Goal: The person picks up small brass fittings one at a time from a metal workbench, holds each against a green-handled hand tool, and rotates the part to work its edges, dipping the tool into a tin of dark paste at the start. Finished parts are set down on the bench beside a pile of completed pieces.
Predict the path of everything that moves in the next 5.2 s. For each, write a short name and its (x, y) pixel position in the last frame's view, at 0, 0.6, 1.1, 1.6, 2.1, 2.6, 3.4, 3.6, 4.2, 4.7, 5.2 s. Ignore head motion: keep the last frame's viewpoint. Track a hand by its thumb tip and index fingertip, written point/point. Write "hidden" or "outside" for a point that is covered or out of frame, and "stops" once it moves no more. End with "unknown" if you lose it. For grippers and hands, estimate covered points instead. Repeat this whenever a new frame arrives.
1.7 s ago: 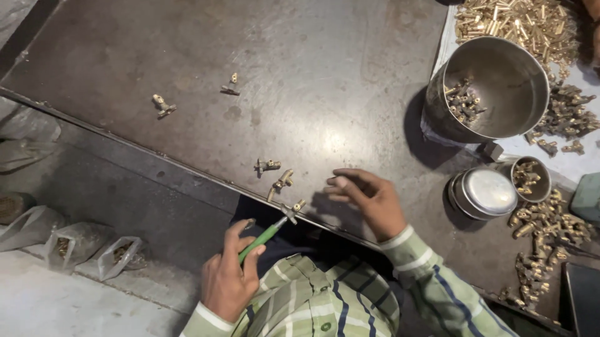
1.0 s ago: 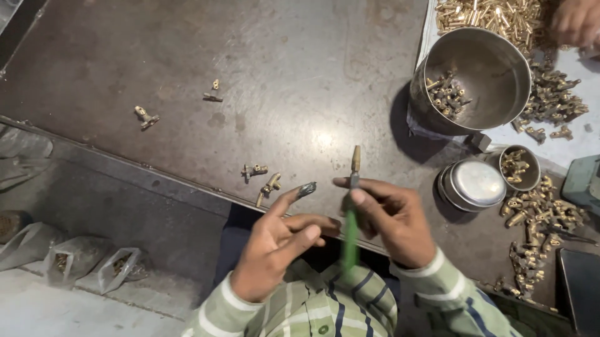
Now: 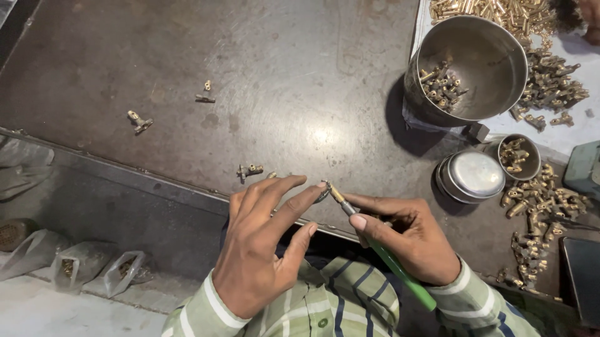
green-handled tool: (389, 257) (383, 250) (294, 197) (306, 200) (303, 208) (324, 203) (313, 200) (313, 206) (317, 222) (305, 213) (308, 212)
brass valve fitting: hidden hidden (347, 184) (367, 162) (362, 177) (366, 161) (362, 155) (363, 172) (410, 128) (371, 177) (357, 180)
left hand: (312, 230)/(319, 182) (313, 236)/(312, 186) (281, 211)/(273, 193) (288, 208)/(280, 181) (282, 214)/(271, 187) (302, 219)/(292, 186) (304, 211)/(290, 184) (302, 216)/(286, 185) (300, 219)/(314, 203) (297, 221)/(279, 190) (289, 221)/(279, 184)
right hand: (357, 221)/(341, 198) (362, 208)/(338, 193) (347, 169)/(332, 162) (382, 155)/(364, 136) (374, 177)/(366, 158) (376, 164)/(363, 156) (385, 145)/(369, 137) (384, 171)/(369, 166) (432, 132)/(414, 125) (389, 182)/(381, 156) (366, 185)/(353, 174)

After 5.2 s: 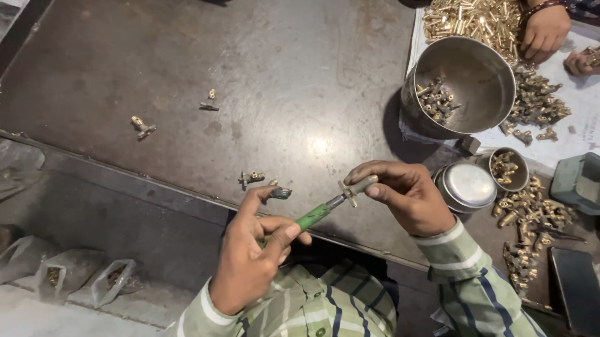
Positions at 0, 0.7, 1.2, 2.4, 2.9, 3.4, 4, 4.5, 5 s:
green-handled tool: (310, 218) (264, 200) (186, 214) (301, 220) (295, 224) (250, 219) (231, 220) (266, 223) (264, 232)
brass valve fitting: (356, 188) (454, 98) stops
brass valve fitting: (272, 183) (272, 183) (272, 183) (272, 183) (272, 183) (272, 183) (268, 193) (294, 195) (305, 196)
small tapered brass plug: (255, 206) (255, 206) (255, 206) (342, 190) (330, 194) (289, 181) (267, 182) (299, 200) (300, 203)
left hand: (293, 226)/(282, 190) (257, 215)/(231, 189) (179, 233)/(149, 215) (292, 230)/(278, 199) (275, 234)/(267, 206) (248, 228)/(225, 199) (226, 229)/(203, 202) (258, 237)/(249, 210) (255, 244)/(242, 218)
right hand: (367, 192)/(354, 182) (399, 145)/(393, 141) (275, 202)/(262, 190) (349, 191)/(341, 183) (333, 207)/(323, 190) (313, 174)/(310, 169) (285, 198)/(286, 190) (333, 187)/(317, 178) (327, 189)/(319, 182)

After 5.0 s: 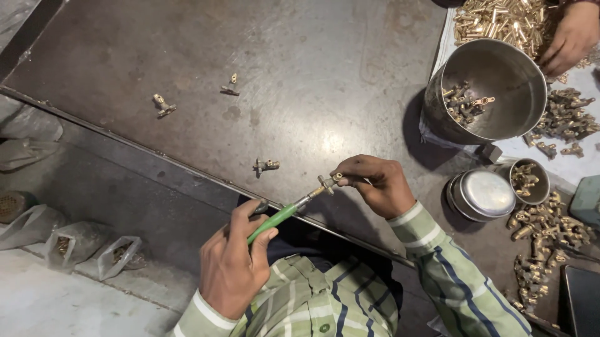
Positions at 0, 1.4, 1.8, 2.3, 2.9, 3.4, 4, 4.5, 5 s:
green-handled tool: (277, 218) (310, 214) (377, 229) (401, 264) (398, 261) (396, 260) (395, 253) (349, 215) (323, 191)
brass valve fitting: (331, 181) (386, 169) (397, 190) (413, 221) (419, 218) (413, 218) (392, 199) (375, 184) (411, 151)
small tapered brass plug: (316, 192) (336, 175) (361, 156) (346, 192) (348, 191) (345, 193) (343, 182) (344, 137) (380, 164)
left hand: (268, 229)/(258, 202) (301, 218)/(286, 190) (322, 225)/(317, 185) (318, 222)/(339, 183) (331, 231)/(333, 185) (319, 216)/(340, 177) (321, 216)/(334, 178) (325, 221)/(301, 173) (300, 204)/(293, 185)
right hand: (343, 182)/(335, 174) (396, 153)/(371, 151) (375, 195)/(361, 183) (371, 226)/(359, 203) (370, 224)/(356, 199) (367, 222)/(353, 199) (373, 210)/(352, 192) (350, 175)/(340, 173) (420, 146)/(401, 140)

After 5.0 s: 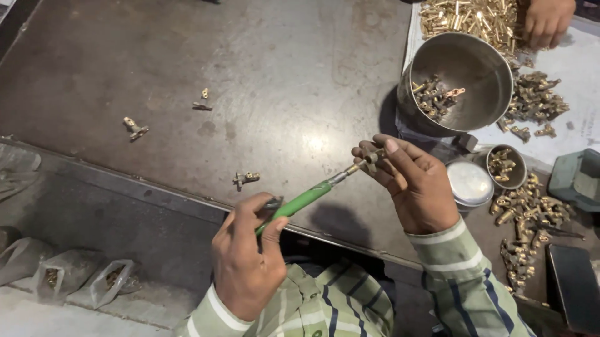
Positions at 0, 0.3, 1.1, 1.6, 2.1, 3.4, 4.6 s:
green-handled tool: (300, 201) (307, 195) (311, 195) (300, 205) (324, 210) (312, 215) (302, 202)
brass valve fitting: (373, 159) (362, 162) (348, 175) (345, 175) (359, 172) (397, 144) hidden
left hand: (279, 216)/(269, 198) (289, 202)/(281, 186) (274, 219)/(290, 204) (280, 213)/(274, 197) (307, 218)/(308, 202) (297, 214)/(299, 189) (289, 210)/(272, 185)
right hand: (394, 145)/(376, 140) (374, 157)/(358, 142) (361, 159)/(346, 169) (357, 170)/(347, 165) (372, 166)/(363, 159) (420, 142)/(404, 136) (528, 58)/(537, 41)

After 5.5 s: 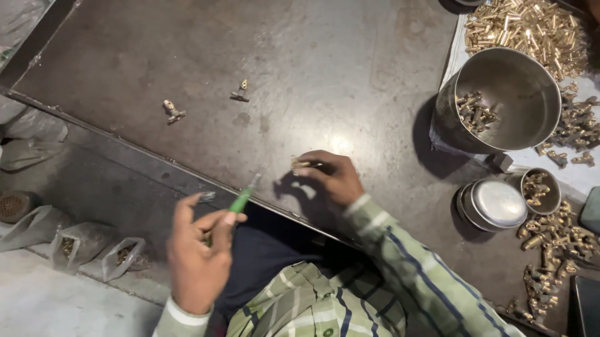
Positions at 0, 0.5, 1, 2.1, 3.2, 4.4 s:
green-handled tool: (239, 203) (335, 200) (259, 242) (423, 257) (428, 273) (343, 190)
brass valve fitting: (305, 167) (366, 185) (286, 218) hidden (449, 237) (403, 186)
left hand: (228, 214)/(207, 197) (308, 224)/(324, 194) (260, 249)/(244, 225) (340, 226)/(348, 182) (350, 233)/(371, 187) (337, 210)/(319, 178)
right hand: (301, 173)/(298, 163) (361, 187)/(355, 175) (337, 189)/(338, 189) (397, 215)/(381, 186) (398, 234)/(379, 202) (364, 179)/(357, 169)

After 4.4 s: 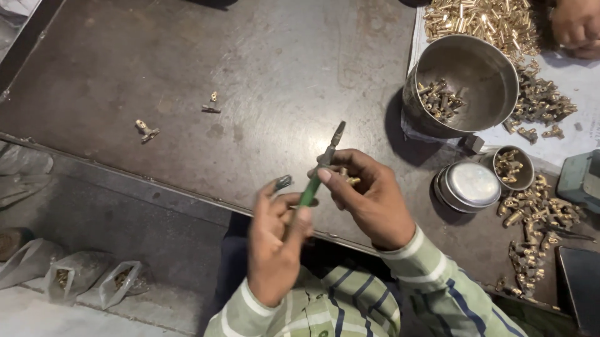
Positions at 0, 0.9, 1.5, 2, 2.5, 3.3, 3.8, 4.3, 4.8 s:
green-handled tool: (311, 189) (312, 202) (310, 213) (321, 223) (311, 204) (303, 198) (301, 211) (311, 216) (322, 215)
brass valve fitting: (349, 178) (358, 177) (364, 181) (364, 181) (352, 173) (347, 176) (347, 179) (353, 183) (362, 177)
left hand: (306, 209)/(288, 180) (283, 216)/(283, 198) (294, 224)/(286, 195) (304, 228)/(308, 216) (304, 216)/(294, 192) (287, 218)/(294, 203) (294, 216)/(283, 194) (298, 222)/(287, 194) (307, 223)/(297, 193)
right hand: (328, 176)/(323, 167) (376, 171)/(363, 161) (375, 176)/(363, 168) (376, 178)/(367, 167) (364, 168)/(354, 161) (370, 156)/(353, 160) (364, 171)/(352, 161) (362, 185)/(354, 174) (375, 183)/(362, 172)

